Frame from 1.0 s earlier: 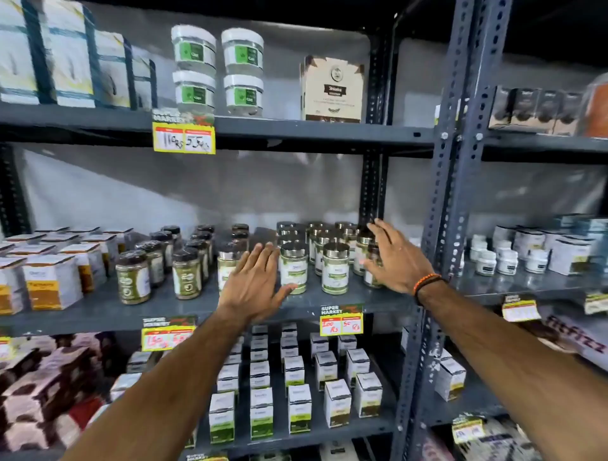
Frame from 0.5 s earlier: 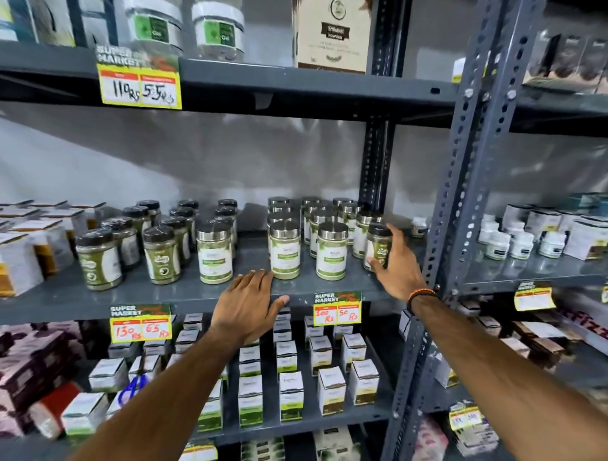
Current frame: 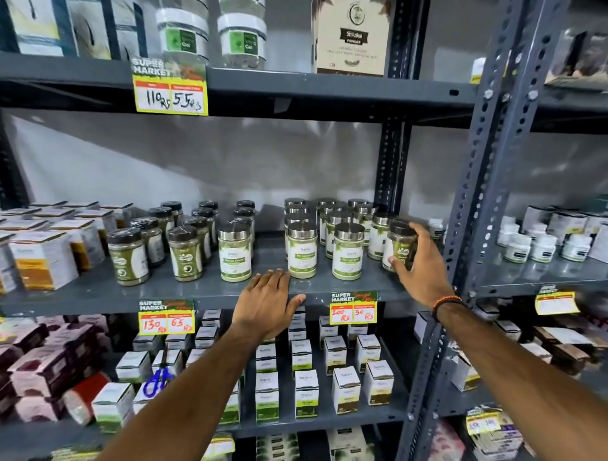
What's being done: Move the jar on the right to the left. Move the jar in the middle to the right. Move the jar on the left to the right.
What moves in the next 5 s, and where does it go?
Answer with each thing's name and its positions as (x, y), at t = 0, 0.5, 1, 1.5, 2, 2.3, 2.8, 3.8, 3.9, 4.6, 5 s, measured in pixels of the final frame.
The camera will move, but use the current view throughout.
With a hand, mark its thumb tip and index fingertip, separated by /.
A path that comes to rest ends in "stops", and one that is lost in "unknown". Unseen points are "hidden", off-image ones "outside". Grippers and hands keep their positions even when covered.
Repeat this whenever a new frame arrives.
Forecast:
dark-lidded jar with olive green label: (400, 247) (316, 250) (201, 268) (192, 262) stops
silver-lidded jar with white and green label: (235, 252) (235, 252) (235, 252) (235, 252) (235, 252) (235, 250) (301, 222) (395, 253) (395, 253) (393, 247) (392, 247)
left hand: (301, 293)/(284, 273) (241, 279)/(228, 252) (111, 293)/(96, 276) (111, 295)/(100, 285) (111, 294)/(101, 285) (111, 294)/(100, 283) (161, 232)/(144, 209) (283, 282)/(274, 269) (283, 282)/(274, 270) (284, 282)/(273, 270) (288, 282)/(272, 258)
right hand: (392, 263)/(411, 226) (307, 266)/(328, 218) (190, 286)/(205, 238) (180, 282)/(200, 231) (220, 261)/(255, 226) (223, 266)/(248, 245) (285, 237)/(315, 211) (382, 270)/(405, 250) (378, 277)/(405, 259) (381, 272)/(395, 259) (388, 269)/(410, 249)

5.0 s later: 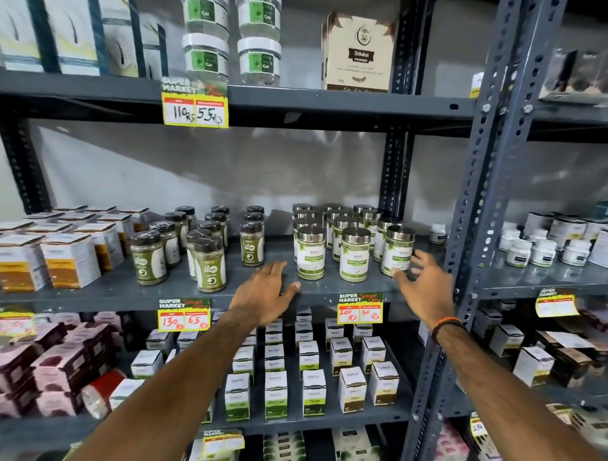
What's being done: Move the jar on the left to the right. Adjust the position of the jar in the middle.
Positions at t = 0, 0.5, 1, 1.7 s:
dark-lidded jar with olive green label: (210, 264) (210, 264) (210, 261) (248, 255)
left hand: (298, 283)/(283, 260) (200, 254)/(184, 228) (145, 282)/(119, 267) (145, 283)/(129, 281)
right hand: (393, 271)/(414, 252) (245, 267)/(264, 245) (189, 282)/(220, 255) (233, 281)/(255, 260)

